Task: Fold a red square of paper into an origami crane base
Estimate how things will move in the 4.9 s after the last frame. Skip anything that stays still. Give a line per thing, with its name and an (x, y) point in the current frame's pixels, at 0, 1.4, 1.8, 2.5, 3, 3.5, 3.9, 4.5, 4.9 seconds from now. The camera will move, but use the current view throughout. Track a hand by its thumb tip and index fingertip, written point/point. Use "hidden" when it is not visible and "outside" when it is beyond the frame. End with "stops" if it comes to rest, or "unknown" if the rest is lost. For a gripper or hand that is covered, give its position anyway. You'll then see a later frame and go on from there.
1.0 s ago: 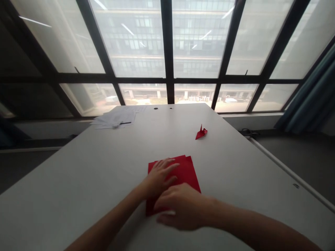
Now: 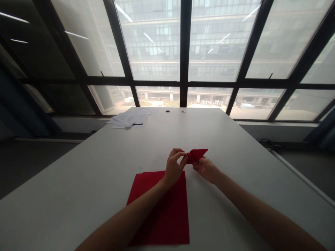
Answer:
red origami crane paper: (195, 155) (191, 157) (195, 156) (186, 161) (184, 156) (190, 158) (192, 159) (190, 164) (193, 159)
left hand: (188, 156)/(189, 155) (189, 159)/(189, 151) (184, 155)/(189, 152) (184, 154)/(184, 156) (180, 152)/(180, 154) (184, 155)/(184, 150) (187, 156)/(185, 157) (188, 159)/(186, 159) (186, 156)/(185, 156)

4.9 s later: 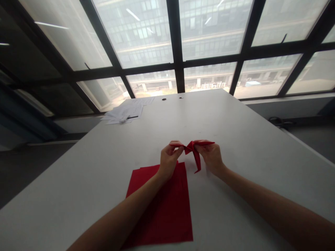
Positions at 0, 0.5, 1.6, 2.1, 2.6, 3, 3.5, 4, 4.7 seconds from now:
red origami crane paper: (193, 149) (201, 147) (202, 140) (196, 145) (195, 150) (196, 145) (193, 148) (192, 152) (192, 153)
left hand: (184, 147)/(183, 147) (182, 153)/(193, 155) (188, 151)/(187, 153) (177, 144)/(178, 145) (193, 156)/(192, 150) (193, 154)/(193, 151) (189, 151)/(189, 152) (186, 150)/(186, 147) (186, 148)/(186, 152)
right hand: (195, 145)/(194, 145) (200, 140)/(200, 142) (205, 137)/(205, 138) (198, 142)/(199, 143) (196, 146)/(196, 150) (199, 144)/(197, 145) (195, 147)/(195, 145) (196, 145)/(195, 149) (197, 144)/(197, 149)

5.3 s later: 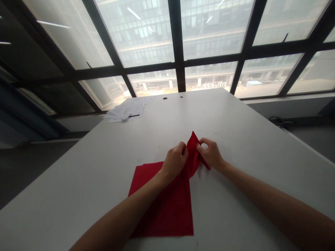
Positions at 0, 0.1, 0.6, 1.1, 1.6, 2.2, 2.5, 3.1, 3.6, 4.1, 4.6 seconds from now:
red origami crane paper: (193, 152) (194, 151) (190, 148) (187, 141) (191, 140) (189, 142) (188, 141) (191, 142) (191, 144) stops
left hand: (187, 150)/(188, 153) (186, 148)/(186, 151) (185, 143)/(181, 142) (183, 143)/(179, 142) (186, 145)/(184, 137) (179, 141)/(182, 143) (183, 142)/(179, 139) (190, 150)/(190, 148) (185, 146)/(187, 147) stops
right hand: (197, 144)/(198, 148) (198, 141)/(198, 147) (197, 141)/(195, 144) (198, 142)/(196, 142) (199, 141)/(197, 140) (194, 142)/(193, 143) (194, 142)/(194, 144) (195, 142)/(194, 146) (195, 142)/(195, 146) (195, 145)/(195, 149) (195, 145)/(195, 150)

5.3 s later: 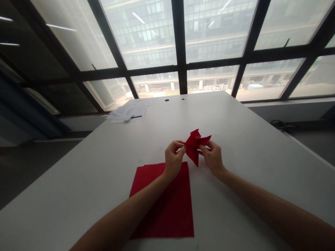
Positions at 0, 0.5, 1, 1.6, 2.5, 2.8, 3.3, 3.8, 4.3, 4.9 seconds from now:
red origami crane paper: (195, 146) (190, 146) (187, 144) (191, 146) (188, 139) (192, 141) (198, 156) (196, 174) (197, 157) (194, 150)
left hand: (186, 145)/(184, 148) (189, 144)/(181, 134) (181, 139)/(185, 138) (183, 138)/(187, 140) (178, 137)/(183, 138) (182, 139)/(185, 141) (177, 136)/(178, 126) (192, 156)/(198, 154) (182, 147)/(185, 142) (178, 136)/(179, 144)
right hand: (199, 144)/(199, 143) (194, 148)/(193, 150) (200, 137)/(203, 135) (206, 144)/(207, 149) (200, 144)/(199, 136) (199, 152)/(199, 148) (209, 165)/(208, 166) (209, 176)/(210, 175) (213, 159)/(213, 160) (209, 155)/(206, 148)

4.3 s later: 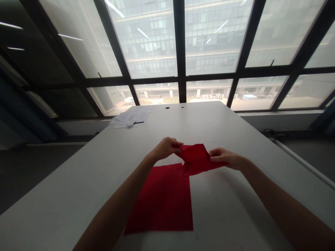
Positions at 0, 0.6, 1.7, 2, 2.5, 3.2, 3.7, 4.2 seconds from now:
red origami crane paper: (196, 159) (193, 154) (190, 171) (170, 174) (127, 172) (158, 208) (161, 208) (163, 197)
left hand: (183, 151)/(186, 146) (179, 141)/(180, 148) (186, 153)/(188, 143) (170, 140)/(171, 150) (94, 204)/(112, 193) (162, 214)/(163, 186) (161, 217)/(165, 189) (162, 207)/(166, 182)
right hand: (210, 161)/(210, 162) (206, 158)/(204, 152) (200, 155)/(199, 157) (189, 166)/(185, 163) (161, 167)/(145, 167) (152, 209)/(150, 183) (160, 190)/(160, 170) (182, 178)/(175, 171)

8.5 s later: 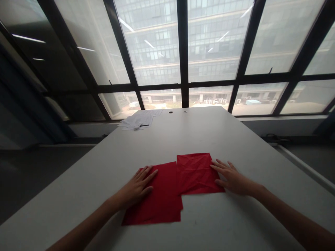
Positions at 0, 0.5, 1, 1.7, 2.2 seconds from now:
red origami crane paper: (198, 174) (202, 175) (202, 172) (201, 168) (207, 158)
flat red paper square: (156, 194) (156, 187) stops
left hand: (151, 188)/(156, 172) (201, 164)/(199, 151) (197, 175)/(196, 155) (194, 167)/(197, 159) (187, 151)/(189, 148)
right hand: (215, 180)/(209, 165) (205, 164)/(200, 154) (206, 167)/(202, 154) (211, 166)/(207, 160) (219, 146)/(218, 147)

